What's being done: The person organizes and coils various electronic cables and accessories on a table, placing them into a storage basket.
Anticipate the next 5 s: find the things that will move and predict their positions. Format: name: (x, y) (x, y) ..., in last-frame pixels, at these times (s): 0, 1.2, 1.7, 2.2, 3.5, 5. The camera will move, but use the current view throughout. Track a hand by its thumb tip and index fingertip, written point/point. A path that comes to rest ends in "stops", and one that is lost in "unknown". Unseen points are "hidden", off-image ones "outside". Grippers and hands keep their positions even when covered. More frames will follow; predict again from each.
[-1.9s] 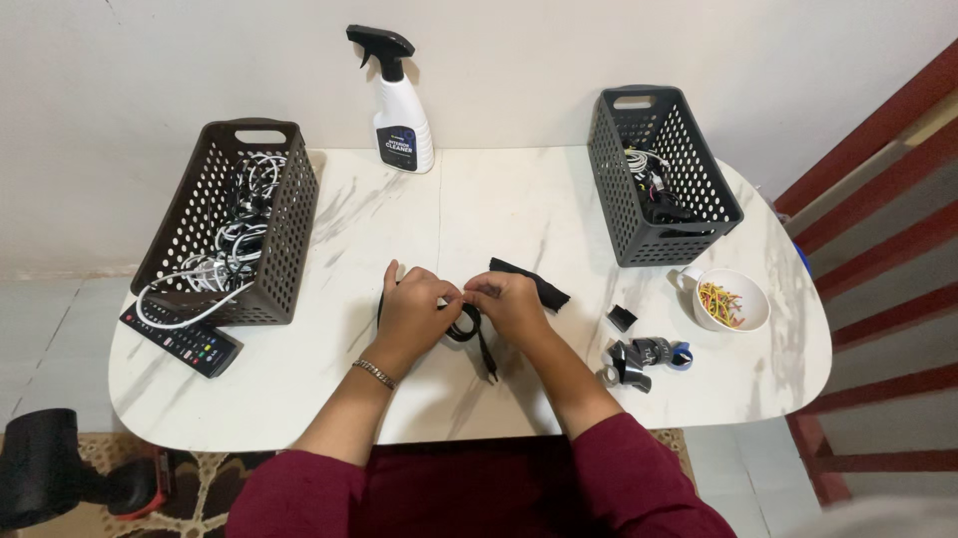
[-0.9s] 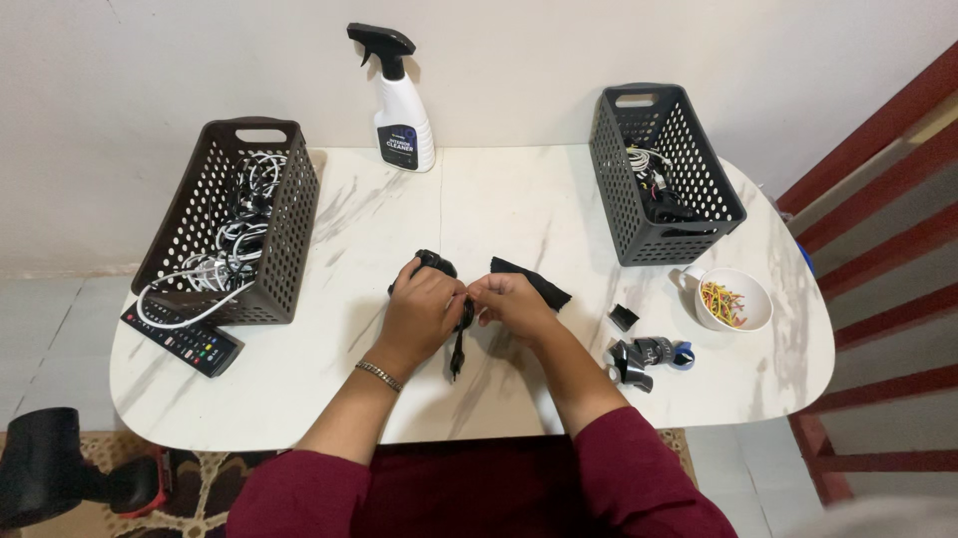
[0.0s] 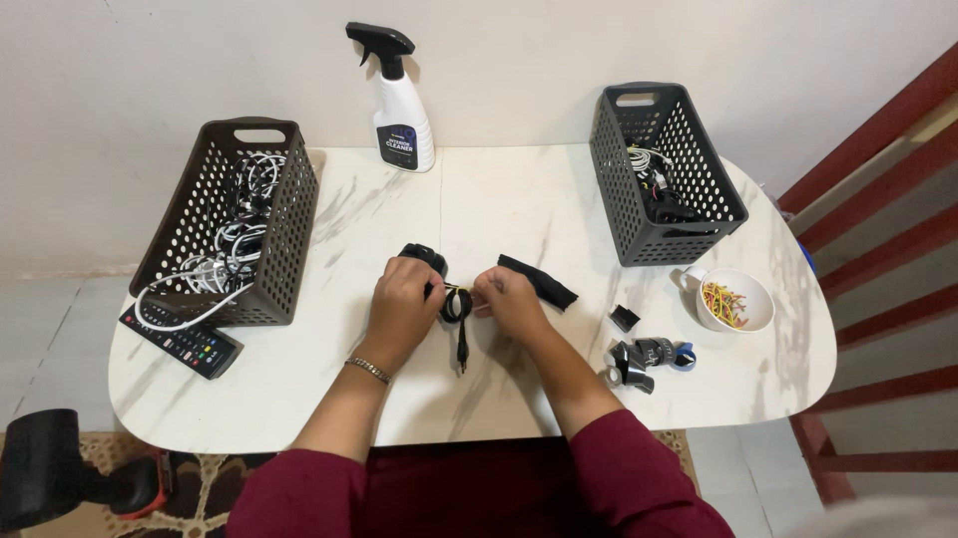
black charging dock with coiled cord: (431, 272) (440, 268) (564, 145) (609, 116) (597, 165) (602, 152)
left hand: (438, 283)/(433, 283) (413, 272)/(415, 260) (543, 156)/(537, 132) (631, 113)/(603, 93) (604, 146)/(600, 131) (592, 163)/(574, 146)
right hand: (478, 278)/(475, 288) (489, 269)/(485, 259) (650, 156)/(649, 144) (686, 142)/(684, 134) (629, 192)/(637, 188) (641, 161)/(627, 151)

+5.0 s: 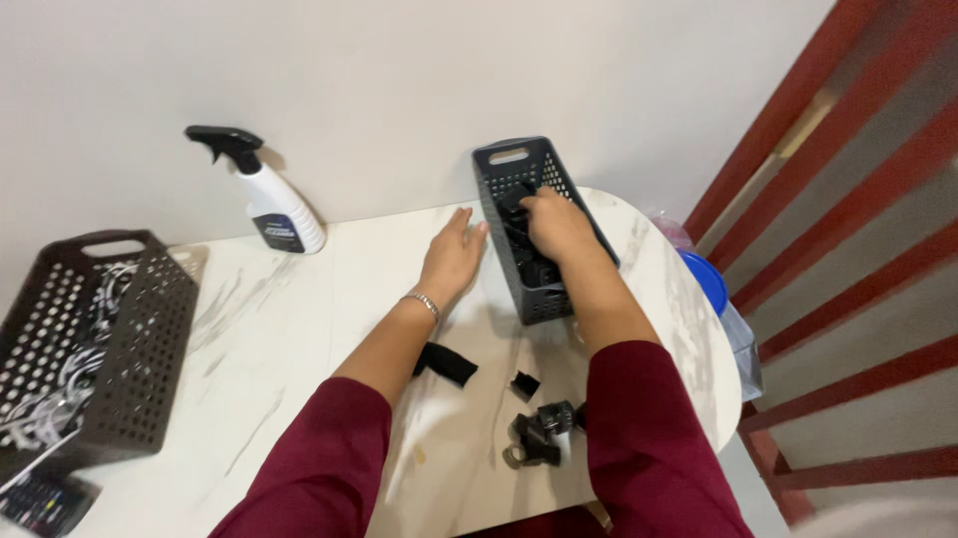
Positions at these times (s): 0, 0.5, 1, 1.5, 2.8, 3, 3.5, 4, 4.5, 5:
black earpiece cable: hidden hidden hidden hidden hidden hidden (121, 253) (115, 276) (126, 277) (88, 198)
tangle of white and black cables: (72, 366) (72, 366) (72, 366) (125, 346) (21, 345) (16, 350) outside outside (9, 363) (44, 347)
left hand: (483, 224)/(468, 207) (360, 319)/(370, 309) (262, 341)/(246, 317) (255, 351)/(254, 328) (141, 328)/(109, 315) (128, 336)/(93, 327) (103, 326)/(79, 314) (86, 338)/(46, 319) (132, 342)/(121, 341) (169, 352)/(148, 337)
right hand: (536, 214)/(524, 205) (459, 252)/(451, 248) (217, 282)/(209, 278) (185, 309)/(197, 299) (182, 283)/(182, 269) (206, 263)/(206, 255) (125, 244)/(113, 227) (115, 278)/(105, 262) (130, 265)/(117, 257) (118, 155)/(98, 149)

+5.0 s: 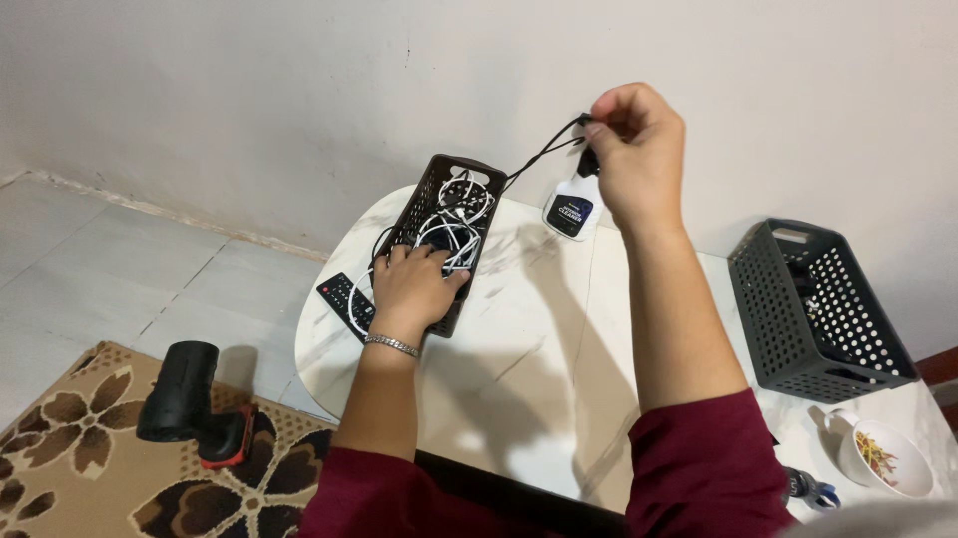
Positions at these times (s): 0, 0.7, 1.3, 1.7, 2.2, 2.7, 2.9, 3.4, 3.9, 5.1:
black cleaning cloth: (675, 371) (675, 371) (675, 371) (675, 371) (675, 371) (675, 371) (675, 371) (675, 371) (675, 371) (626, 353)
black earpiece cable: (551, 146) (619, 205) (650, 227) (678, 231) (587, 277) (549, 280) (589, 246) (623, 207) (611, 300) (579, 318)
tangle of white and black cables: (446, 236) (422, 247) (453, 257) stops
left hand: (465, 274)/(445, 254) (499, 244)/(499, 218) (517, 222)/(510, 218) (455, 205)/(442, 206) (490, 87)/(491, 87) (558, 242)/(569, 205) (473, 226)/(471, 221) (465, 88)/(469, 81) (559, 245)/(558, 232) (560, 351)/(570, 338)
right hand: (591, 125)/(597, 118) (695, 201)/(711, 197) (778, 225)/(798, 226) (916, 252)/(951, 258) (744, 239)/(751, 229) (590, 241)/(575, 235) (669, 217)/(655, 212) (721, 225)/(708, 220) (662, 248)/(658, 235) (620, 357)/(619, 357)

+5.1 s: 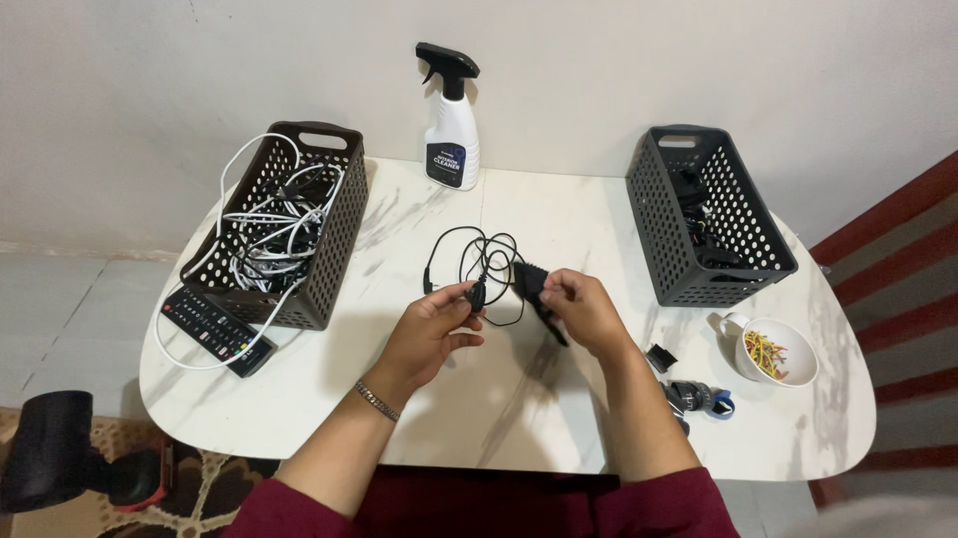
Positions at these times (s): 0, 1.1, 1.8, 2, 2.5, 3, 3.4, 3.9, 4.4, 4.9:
black cleaning cloth: (536, 291) (503, 292) (519, 275) (492, 297) (514, 291) (505, 300) (496, 307) (550, 278) (539, 282) (526, 286)
black earpiece cable: (482, 266) (488, 262) (484, 261) (485, 263) (489, 261) (487, 261) (486, 260) (504, 262) (501, 266) (495, 265)
left hand: (467, 305)/(479, 289) (478, 326)/(484, 309) (476, 331)/(485, 315) (477, 329)/(484, 314) (476, 329)/(484, 313) (476, 329)/(482, 313) (477, 335)/(483, 321) (481, 362)/(490, 351) (448, 334)/(460, 321) (496, 338)/(490, 340)
right hand: (539, 295)/(539, 295) (507, 302)/(503, 295) (535, 279)/(526, 275) (495, 308)/(485, 304) (528, 295)/(519, 288) (517, 297)/(516, 291) (498, 310)/(484, 305) (563, 272)/(556, 266) (550, 279)/(549, 277) (535, 284)/(531, 280)

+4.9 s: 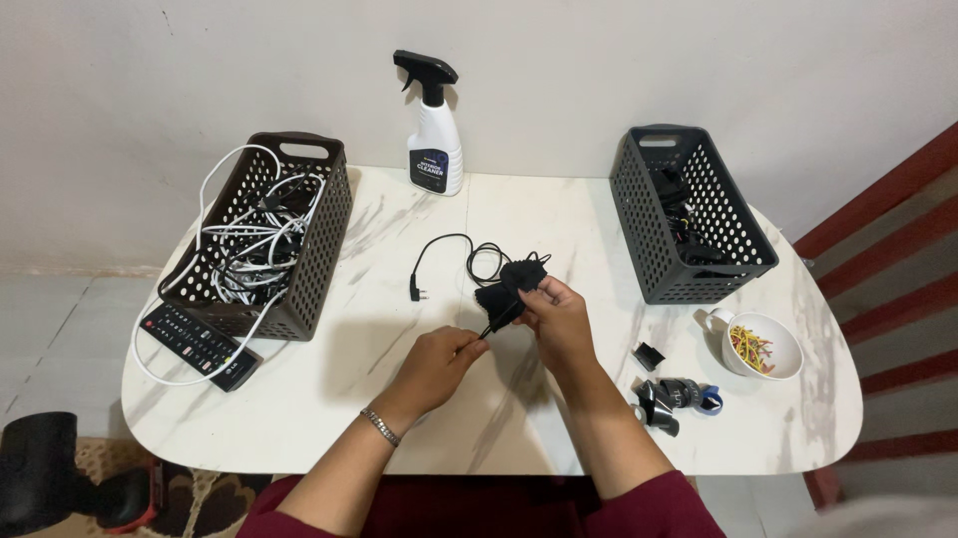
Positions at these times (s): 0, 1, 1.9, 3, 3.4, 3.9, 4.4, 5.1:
black cleaning cloth: (510, 290) (541, 285) (503, 308) (490, 319) (534, 289) (500, 299) (500, 309) (526, 251)
black earpiece cable: (482, 271) (494, 261) (485, 285) (502, 291) (492, 308) (477, 301) (471, 316) (468, 328)
left hand: (486, 343)/(480, 345) (465, 357)/(459, 367) (482, 336)/(485, 334) (476, 354)/(474, 358) (456, 340)/(452, 343) (480, 335)/(477, 307) (459, 325)/(468, 334) (468, 333)/(465, 343)
right hand: (523, 288)/(519, 284) (546, 277)/(545, 267) (505, 301)/(502, 290) (491, 314)/(488, 311) (551, 278)/(549, 282) (511, 295)/(511, 292) (514, 301)/(510, 282) (548, 238)/(544, 234)

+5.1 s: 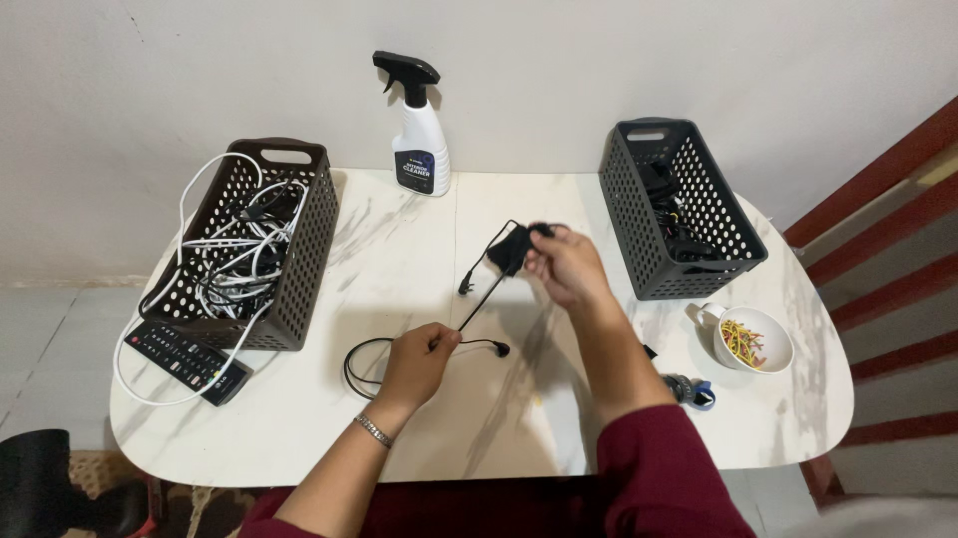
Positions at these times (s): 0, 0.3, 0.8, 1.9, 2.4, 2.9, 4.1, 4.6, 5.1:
black cleaning cloth: (513, 248) (548, 157) (622, 45) (498, 310) (483, 314) (550, 276) (511, 295) (489, 304) (574, 261)
black earpiece cable: (457, 329) (458, 329) (464, 317) (464, 307) (502, 288) (472, 291) (468, 297) (441, 306) (456, 348)
left hand: (456, 335)/(454, 344) (451, 337)/(450, 351) (451, 339)/(448, 354) (438, 321)/(444, 310) (466, 355)/(470, 347) (393, 299)/(399, 295) (462, 340)/(458, 307) (478, 352)/(471, 350) (453, 380)/(440, 389)
right hand: (536, 235)/(532, 231) (562, 140)/(564, 136) (635, 25)/(634, 12) (503, 317)/(504, 300) (490, 324)/(496, 317) (557, 286)/(576, 278) (517, 306)/(537, 300) (496, 322)/(516, 306) (575, 277)/(597, 273)

